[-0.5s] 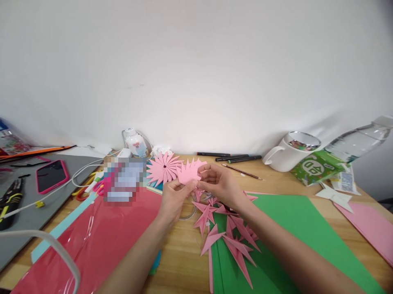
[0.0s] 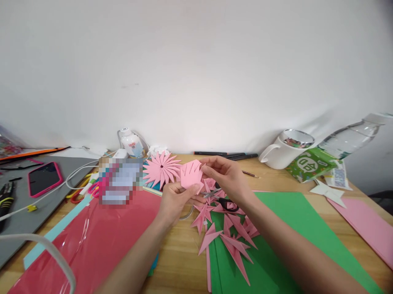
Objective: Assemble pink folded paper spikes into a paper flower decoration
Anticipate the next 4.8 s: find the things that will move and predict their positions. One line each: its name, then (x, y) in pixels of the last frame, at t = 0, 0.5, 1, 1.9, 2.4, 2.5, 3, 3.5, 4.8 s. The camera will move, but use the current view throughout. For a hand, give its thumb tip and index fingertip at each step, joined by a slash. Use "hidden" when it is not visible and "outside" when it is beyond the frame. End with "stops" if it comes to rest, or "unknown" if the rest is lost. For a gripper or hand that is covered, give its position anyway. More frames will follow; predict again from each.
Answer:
left hand: (202, 186)/(202, 188) (204, 188)/(204, 190) (204, 188)/(204, 190) (199, 184)/(196, 190) (197, 180)/(198, 180) (196, 179)/(200, 180) (196, 180)/(199, 184) (196, 181)/(194, 186) (200, 183)/(196, 178)
right hand: (202, 166)/(200, 165) (202, 168)/(202, 168) (199, 173)/(202, 168) (198, 180)/(197, 171) (197, 183)/(196, 177) (197, 183)/(196, 178) (196, 183)/(194, 180) (192, 188)/(194, 180) (195, 178)/(199, 177)

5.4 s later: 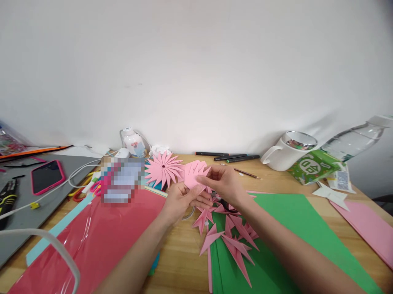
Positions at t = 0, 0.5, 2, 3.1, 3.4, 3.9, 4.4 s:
partly assembled pink paper flower: (195, 176) (164, 167) (166, 168) (150, 166) (167, 173) (173, 175) (174, 176)
white tape roll: (185, 209) (181, 205) (192, 187) (188, 191) (189, 184) stops
left hand: (206, 187)/(210, 196) (178, 170)/(183, 174) (181, 173)/(188, 175) (160, 169)/(166, 170) (178, 179)/(182, 178) stops
right hand: (196, 177)/(206, 182) (191, 216)/(191, 221) (194, 183)/(192, 184) (188, 202)/(188, 187) (187, 191)/(194, 178) (185, 190)/(193, 183) (184, 192)/(192, 187)

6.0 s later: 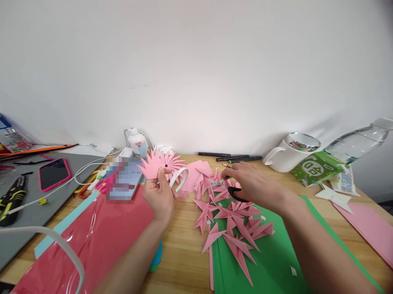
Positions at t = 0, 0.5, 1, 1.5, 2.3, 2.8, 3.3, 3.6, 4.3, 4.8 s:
partly assembled pink paper flower: (154, 167) (161, 168) (163, 169) (164, 169) (162, 169) (164, 170) (164, 170) (164, 169) (187, 173) (187, 172)
white tape roll: (179, 180) (182, 181) (184, 183) (184, 183) (181, 182) (183, 182) (183, 182) (182, 183) (190, 200) (188, 205)
black-handled scissors: (230, 189) (205, 194) (203, 194) (209, 186) (204, 192) (203, 192) (204, 191) (205, 185) (226, 193) hidden
left hand: (164, 168)/(169, 172) (168, 171)/(173, 173) (172, 173)/(176, 175) (170, 173)/(173, 175) (169, 173)/(171, 175) (170, 174)/(172, 175) (170, 174)/(172, 174) (170, 174)/(172, 175) (188, 178)/(190, 183) (190, 177)/(192, 182)
right hand: (238, 189)/(224, 182) (207, 203)/(203, 195) (201, 204)/(205, 201) (214, 193)/(208, 191) (199, 209)/(202, 192) (201, 201)/(200, 192) (198, 201)/(201, 191) (217, 191)/(206, 188) (237, 192)/(221, 191) (212, 186)/(208, 190)

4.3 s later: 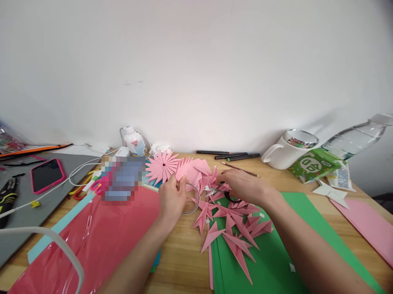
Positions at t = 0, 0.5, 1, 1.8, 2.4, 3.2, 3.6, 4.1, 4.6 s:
partly assembled pink paper flower: (185, 171) (185, 170) (184, 169) (189, 171) (186, 175) (190, 180) (190, 185) (189, 186) (186, 179)
small piece of white tape: hidden hidden hidden (200, 172) (201, 171) (202, 179) (201, 179) (200, 180) (198, 181)
left hand: (186, 177)/(188, 182) (189, 176)/(191, 181) (192, 174)/(195, 178) (197, 178)/(195, 184) (198, 180)/(199, 178) (206, 188)/(202, 193) (203, 186)/(203, 185) (196, 186)/(199, 179) (201, 183)/(198, 192)
right hand: (236, 191)/(220, 189) (210, 185)/(207, 189) (210, 187)/(209, 192) (200, 175)/(203, 176) (204, 174)/(204, 175) (207, 182)/(205, 172) (206, 185)/(207, 176) (204, 191)/(207, 176) (207, 179)/(205, 186)

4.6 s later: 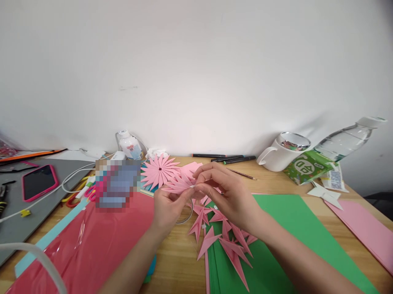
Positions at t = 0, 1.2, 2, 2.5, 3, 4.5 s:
partly assembled pink paper flower: (181, 185) (177, 190) (189, 186) stops
left hand: (196, 189)/(193, 198) (182, 189)/(183, 184) (202, 193)/(198, 193) (208, 196)/(201, 192) (205, 194)/(201, 192) (203, 192)/(200, 193)
right hand: (201, 185)/(199, 193) (198, 199)/(193, 204) (208, 187)/(205, 193) (211, 185)/(208, 193) (206, 185)/(207, 191) (198, 188)/(200, 181)

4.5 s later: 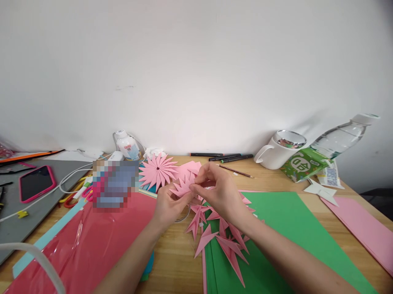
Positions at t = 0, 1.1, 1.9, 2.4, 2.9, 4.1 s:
partly assembled pink paper flower: (185, 185) (173, 189) (174, 190) (176, 192) stops
left hand: (199, 190)/(196, 192) (183, 187)/(184, 186) (183, 187)/(185, 185) (184, 189)/(187, 185) (183, 188)/(186, 188) (183, 190)/(187, 190)
right hand: (194, 186)/(196, 180) (191, 192)/(180, 191) (191, 194)/(180, 189) (192, 196)/(182, 191) (191, 196)/(181, 190) (194, 197)/(185, 192)

